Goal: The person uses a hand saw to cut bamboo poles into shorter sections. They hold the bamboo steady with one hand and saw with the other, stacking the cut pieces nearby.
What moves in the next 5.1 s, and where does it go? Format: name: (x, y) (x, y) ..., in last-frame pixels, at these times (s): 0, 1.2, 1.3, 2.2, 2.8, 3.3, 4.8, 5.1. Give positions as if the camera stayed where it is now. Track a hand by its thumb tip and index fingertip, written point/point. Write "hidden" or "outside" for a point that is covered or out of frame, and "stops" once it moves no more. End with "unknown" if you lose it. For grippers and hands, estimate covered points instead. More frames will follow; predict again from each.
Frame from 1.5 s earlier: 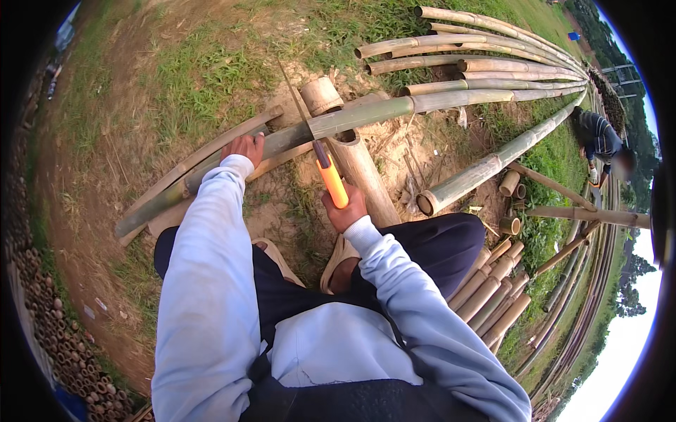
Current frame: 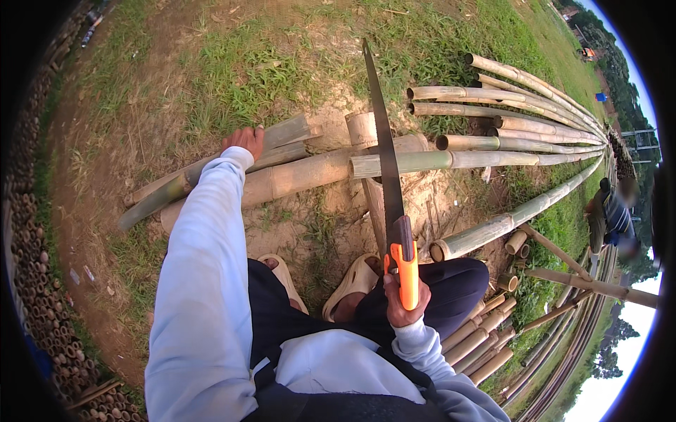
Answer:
hand saw with orange handle: (395, 211) (472, 192) (473, 186) (482, 190) (519, 184) (521, 189) (518, 171) (511, 175)
green bamboo section: (217, 165) (209, 152) (209, 153) (189, 116) stops
long green bamboo pole: (470, 159) (470, 159) (470, 159) (470, 159) (470, 159) (470, 159) (432, 163) (401, 181)
thin tan bamboo measuring stick: (195, 169) (195, 169) (195, 169) (197, 191) (300, 201) (338, 228) (304, 278) (304, 278)
left hand: (260, 126)/(250, 138) (291, 151)/(278, 139) (291, 149)/(278, 136) (285, 151)/(293, 129) (277, 213)/(286, 186) (332, 241)/(341, 212) (168, 201)/(170, 171) (185, 219)/(177, 200)
right hand: (387, 279)/(391, 265) (450, 276)/(447, 276) (451, 277)/(449, 275) (463, 268)/(465, 254) (495, 214)/(493, 217) (497, 213)/(494, 218) (491, 204)/(490, 204) (488, 209)/(486, 210)

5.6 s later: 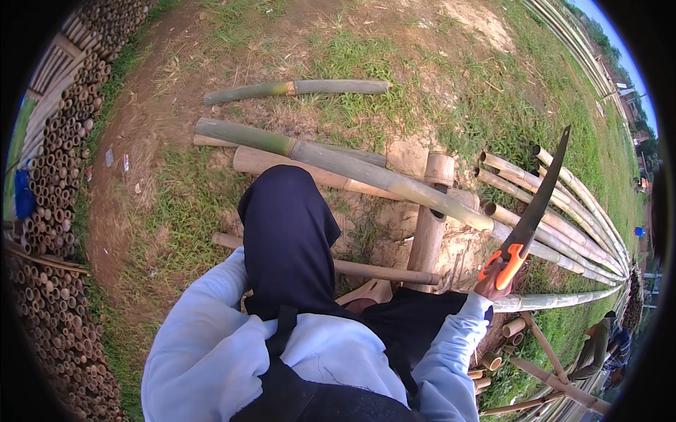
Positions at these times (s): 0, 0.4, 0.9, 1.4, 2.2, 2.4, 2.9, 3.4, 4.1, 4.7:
hand saw with orange handle: (525, 230) (533, 226) (537, 230) (532, 224) (498, 226) (475, 219) (480, 216) (483, 220) (447, 219) (458, 220)
long green bamboo pole: (449, 206) (449, 206) (449, 206) (449, 206) (449, 206) (449, 206) (449, 206) (449, 206) (449, 206) (497, 223)
thin tan bamboo measuring stick: (336, 266) (308, 185) (321, 154) (321, 143) (324, 148) (321, 149) (317, 147) (317, 149) (343, 154) (334, 154)
left hand: (276, 235)/(280, 214) (265, 185)/(272, 165) (285, 154)/(295, 133) (286, 145)/(295, 126) (290, 150)/(288, 131) (290, 154)/(288, 132) (310, 157)/(314, 139) (311, 159)/(314, 143) (336, 168)/(346, 145) (393, 197)/(403, 172)
right hand: (501, 259)/(498, 262) (504, 261)/(504, 260) (507, 266)/(499, 270) (503, 262)/(507, 258) (479, 267)/(478, 269) (462, 268)/(461, 272) (465, 267)/(463, 269) (466, 270)/(460, 277) (431, 266)/(433, 260) (438, 267)/(441, 263)

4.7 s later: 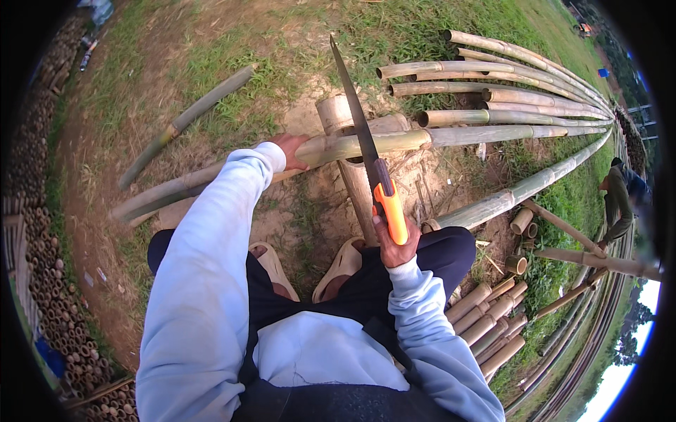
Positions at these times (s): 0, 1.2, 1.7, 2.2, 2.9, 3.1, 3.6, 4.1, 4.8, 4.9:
hand saw with orange handle: (371, 158) (324, 182) (325, 171) (322, 152) (330, 212) (327, 168) (319, 157) (326, 182) (331, 212) (327, 192)
long green bamboo pole: (407, 140) (379, 145) (368, 145) (365, 143) (354, 140) (364, 143) (358, 145) (356, 140) (347, 135) (346, 135)
thin tan bamboo measuring stick: (220, 172) (208, 177) (205, 176) (205, 173) (201, 175) (205, 173) (248, 241) stops
left hand: (306, 170)/(305, 139) (284, 174)/(279, 152) (287, 174)/(278, 156) (287, 173)/(278, 153) (283, 174)/(273, 154) (286, 173)/(276, 152) (293, 171)/(278, 135) (283, 171)/(272, 153) stops
right hand: (376, 220)/(379, 212) (329, 241)/(336, 238) (324, 227)/(331, 230) (321, 207)/(327, 211) (332, 282)/(335, 283) (327, 237)/(330, 240) (321, 214)/(325, 214) (325, 245)/(330, 244) (334, 275)/(336, 266) (330, 255)/(332, 251)

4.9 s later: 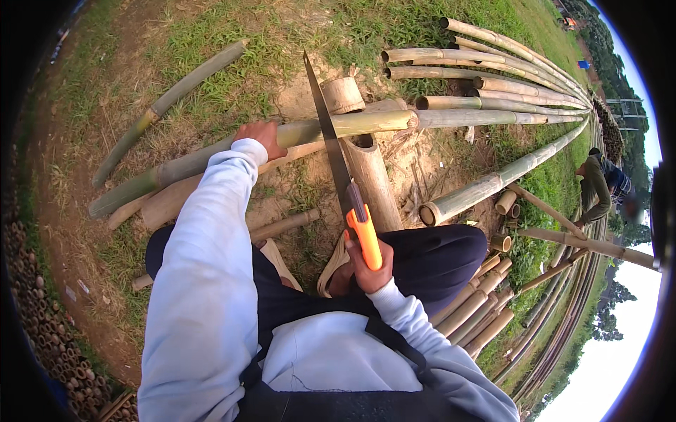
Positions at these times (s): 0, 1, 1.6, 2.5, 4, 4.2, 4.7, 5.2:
hand saw with orange handle: (341, 174) (348, 193) (338, 153) (361, 225) (352, 214) (341, 169) (350, 196) (348, 199)
left hand: (284, 150)/(271, 134) (286, 119)/(270, 136) (289, 116)/(270, 131) (284, 119)/(266, 133) stops
right hand: (348, 241)/(349, 236) (354, 255)/(356, 251) (341, 214)/(346, 218) (368, 289)/(368, 279) (361, 276)/(364, 270) (347, 229)/(352, 229) (359, 253)/(362, 251) (356, 259)/(360, 257)

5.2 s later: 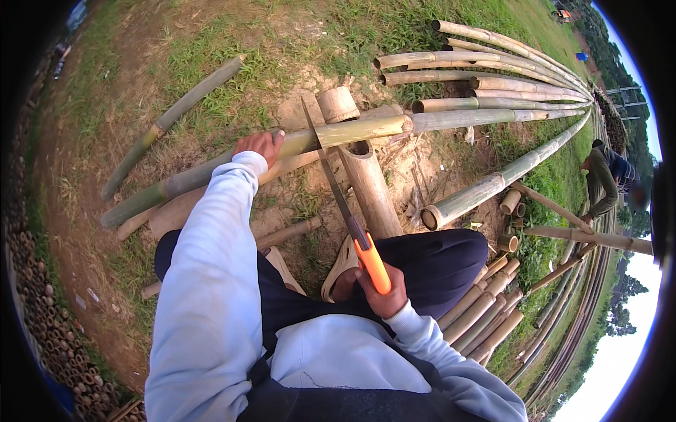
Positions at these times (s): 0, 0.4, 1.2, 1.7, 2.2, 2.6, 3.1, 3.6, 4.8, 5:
hand saw with orange handle: (345, 209) (351, 229) (328, 152) (327, 150) (330, 151) (332, 181) (327, 162) (326, 159) (345, 171) (363, 161)
green bamboo section: hidden hidden hidden hidden hidden hidden hidden hidden (189, 172) (181, 155)
long green bamboo pole: (393, 126) (389, 126) (400, 128) (401, 128) (403, 130) (393, 126) (396, 127) (397, 126) (432, 119) (432, 119)
left hand: (282, 134)/(267, 147) (281, 135)/(266, 148) (283, 133)/(269, 144) (284, 135)/(269, 146) (284, 139)/(269, 145) (280, 142)/(270, 144) (283, 138)/(269, 148) (282, 138)/(269, 149) (247, 121)/(240, 129) (241, 93)/(232, 94)
right hand: (355, 267)/(359, 265) (359, 287)/(362, 275) (327, 209)/(335, 213) (327, 207)/(334, 208) (332, 214)/(337, 212) (340, 237)/(346, 237) (332, 223)/(338, 222) (333, 224)/(340, 228) (356, 247)/(358, 236) (367, 240)/(369, 228)

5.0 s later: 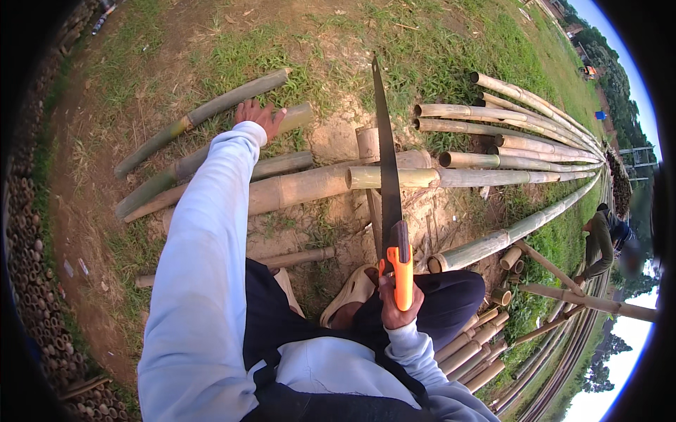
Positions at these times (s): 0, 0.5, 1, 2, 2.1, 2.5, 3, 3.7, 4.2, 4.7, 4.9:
hand saw with orange handle: (392, 206) (501, 187) (511, 197) (504, 191) (504, 192) (487, 188) (476, 176) (486, 180) (493, 186) (476, 186) (465, 187)
green bamboo section: (209, 156) (232, 160) stops
long green bamboo pole: (461, 177) (485, 179) (478, 179) (435, 174) (419, 179) (373, 182) stops
thin tan bamboo measuring stick: (254, 264) (254, 264) (254, 264) (254, 264) (254, 264) (254, 264) (194, 269) (188, 194) (224, 194) (249, 188) (259, 189)
left hand: (283, 109)/(272, 107) (396, 167)/(391, 152) (417, 188)/(401, 162) (234, 194)/(220, 164) (201, 202)/(192, 172) (203, 254)/(189, 237) (221, 257)/(214, 242) (226, 174)/(203, 144) (266, 179)/(246, 156) (276, 179)/(257, 153) (278, 180)/(260, 155)
right hand: (382, 280)/(385, 270) (471, 244)/(472, 243) (479, 234)/(476, 239) (473, 230)/(474, 228) (475, 229)/(474, 231) (463, 225)/(459, 224) (457, 225)/(453, 224) (465, 223)/(461, 223) (470, 226)/(472, 219) (457, 230)/(455, 226) (451, 235)/(449, 231)

